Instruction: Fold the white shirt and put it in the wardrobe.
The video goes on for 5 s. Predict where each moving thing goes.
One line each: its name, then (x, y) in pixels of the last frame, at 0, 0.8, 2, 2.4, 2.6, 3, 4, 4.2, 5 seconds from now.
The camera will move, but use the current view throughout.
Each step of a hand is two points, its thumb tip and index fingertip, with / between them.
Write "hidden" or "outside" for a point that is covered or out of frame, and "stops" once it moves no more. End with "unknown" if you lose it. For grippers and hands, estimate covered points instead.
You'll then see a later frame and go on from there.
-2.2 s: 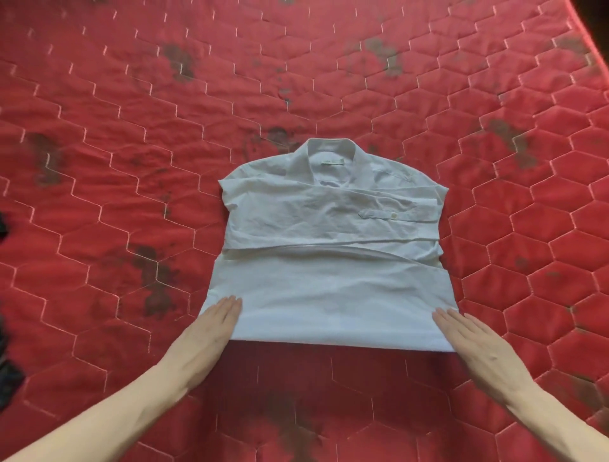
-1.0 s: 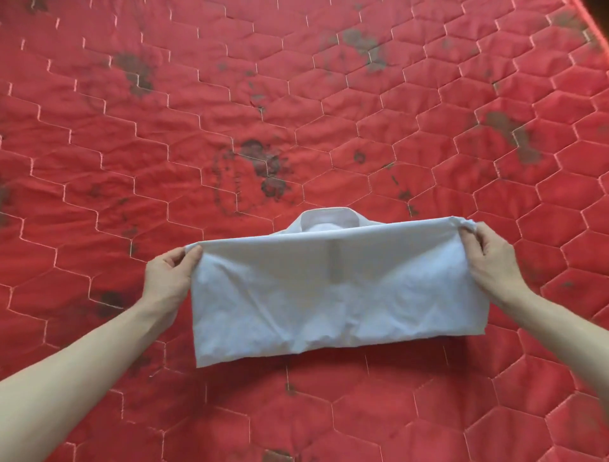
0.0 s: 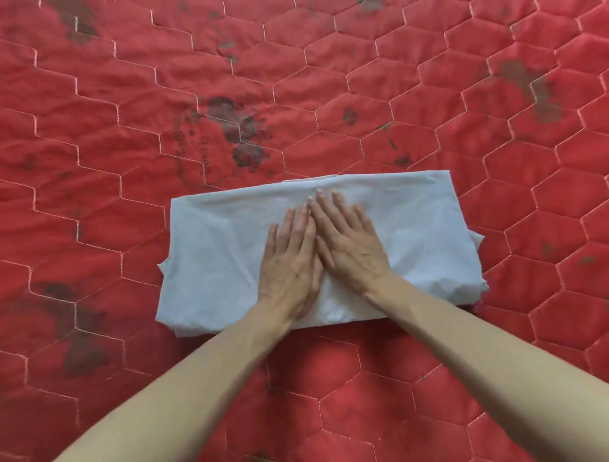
white shirt: (319, 252) (318, 256) (294, 260) (253, 250) (233, 268) (225, 265) (237, 266) stops
left hand: (315, 254)/(309, 217) (243, 286)/(226, 248) (284, 284)/(277, 262) (183, 263)/(209, 264) (157, 251)/(203, 260) (182, 274)/(185, 271) (211, 287)/(201, 251) (209, 284)/(195, 246) (216, 245)/(204, 210)
right hand: (320, 236)/(319, 202) (420, 267)/(436, 234) (406, 244)/(410, 265) (238, 310)/(228, 257) (198, 326)/(191, 282) (223, 277)/(228, 253) (274, 268)/(295, 231) (270, 274)/(291, 235) (254, 218)/(266, 180)

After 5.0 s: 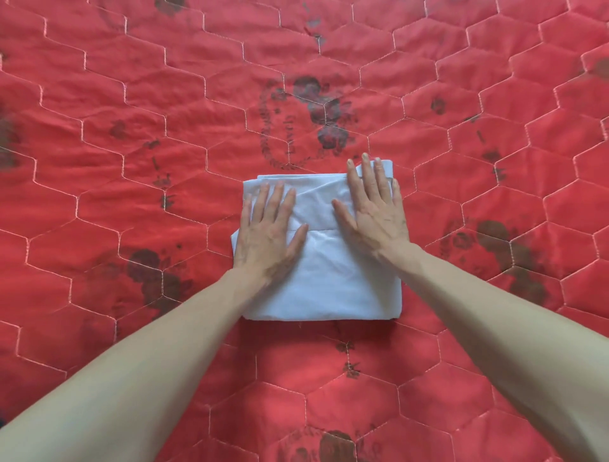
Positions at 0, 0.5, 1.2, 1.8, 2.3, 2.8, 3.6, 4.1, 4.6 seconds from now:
left hand: (301, 225)/(289, 189) (288, 229)/(270, 241) unknown
right hand: (339, 201)/(354, 164) (370, 229)/(370, 229) unknown

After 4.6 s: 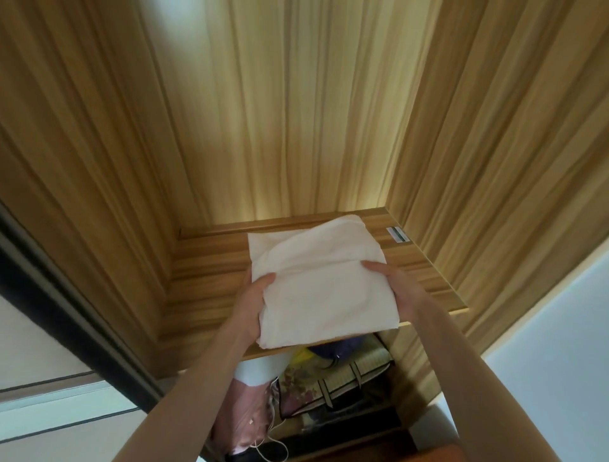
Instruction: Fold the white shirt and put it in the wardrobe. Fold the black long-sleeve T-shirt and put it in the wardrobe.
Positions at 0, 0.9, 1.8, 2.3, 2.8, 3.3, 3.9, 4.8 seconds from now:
white shirt: (324, 284) (315, 287) (310, 289) (310, 289) hidden hidden hidden hidden
left hand: (277, 276)/(269, 261) (292, 282)/(281, 276) (311, 294)/(313, 272) (402, 449)/(412, 404) unknown
right hand: (357, 266)/(352, 270) (335, 279)/(338, 259) (359, 313)/(380, 291) outside unknown

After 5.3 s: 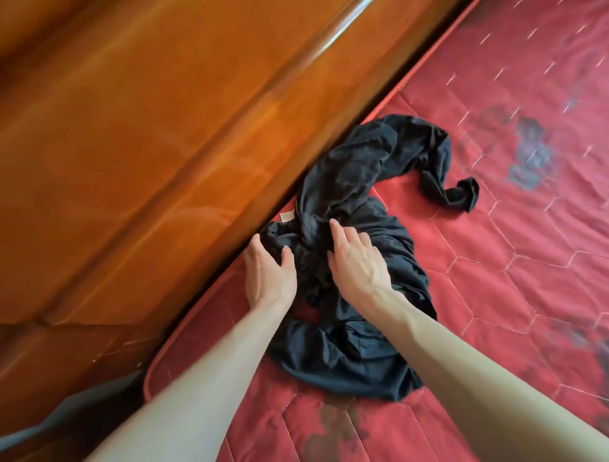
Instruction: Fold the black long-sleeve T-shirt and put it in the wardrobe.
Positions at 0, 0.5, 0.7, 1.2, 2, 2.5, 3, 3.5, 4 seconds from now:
black long-sleeve T-shirt: (328, 276) (372, 291) (458, 324) hidden hidden hidden hidden hidden hidden
left hand: (285, 248)/(258, 235) (313, 275)/(310, 274) (371, 296)/(365, 289) unknown
right hand: (330, 250)/(336, 217) (457, 272)/(463, 280) outside unknown

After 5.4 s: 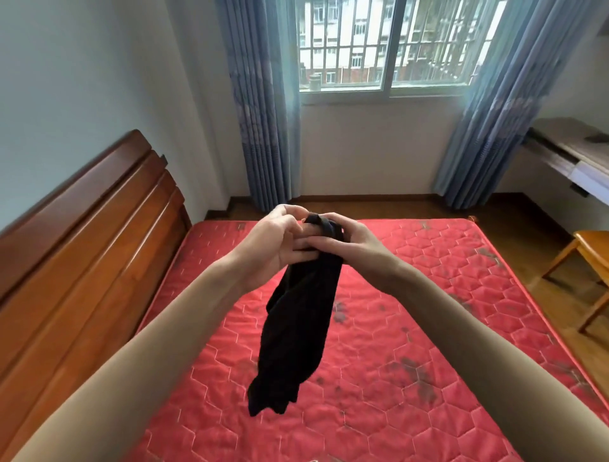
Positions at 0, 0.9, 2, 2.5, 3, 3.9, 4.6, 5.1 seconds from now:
black long-sleeve T-shirt: (297, 319) (366, 289) (361, 310) (368, 305) (362, 253) (365, 354) (351, 376) (348, 369)
left hand: (298, 233)/(310, 216) (315, 266)/(317, 276) (282, 236)/(291, 231) (299, 244)/(296, 238) (283, 164)/(276, 165) (287, 306)/(276, 326) (308, 327)/(295, 330) (302, 310)/(302, 316)
right hand: (310, 237)/(306, 226) (398, 197)/(380, 195) (489, 252)/(472, 247) (476, 256)/(464, 244) (486, 172)/(481, 168) (476, 312)/(469, 320) (414, 326)/(412, 334) (393, 312)/(397, 318)

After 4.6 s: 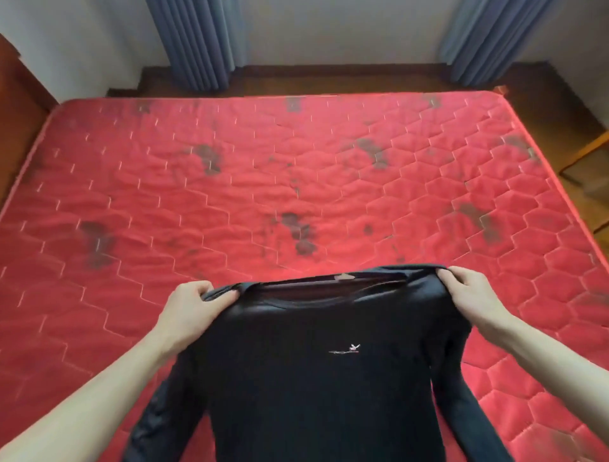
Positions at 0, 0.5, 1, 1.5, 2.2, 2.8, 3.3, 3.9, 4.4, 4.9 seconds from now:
black long-sleeve T-shirt: (322, 381) (317, 331) (317, 326) (326, 348) (330, 348) (349, 335) (370, 316) (370, 319) (363, 318) (371, 321)
left hand: (236, 289)/(206, 303) (241, 242)/(242, 251) (253, 242)/(252, 244) (321, 331)/(319, 308) (403, 322)/(396, 296) (425, 299)/(427, 284) (437, 267)/(433, 264) (429, 265)/(424, 265) (452, 300)/(448, 292) (472, 317)/(464, 318)
right hand: (439, 272)/(433, 286) (390, 238)/(395, 246) (377, 235)/(382, 233) (411, 332)/(422, 321) (445, 343)/(451, 345) (482, 312)/(489, 314) (510, 303)/(506, 313) (546, 312)/(537, 307) (544, 310)/(550, 312) (578, 319)/(577, 317)

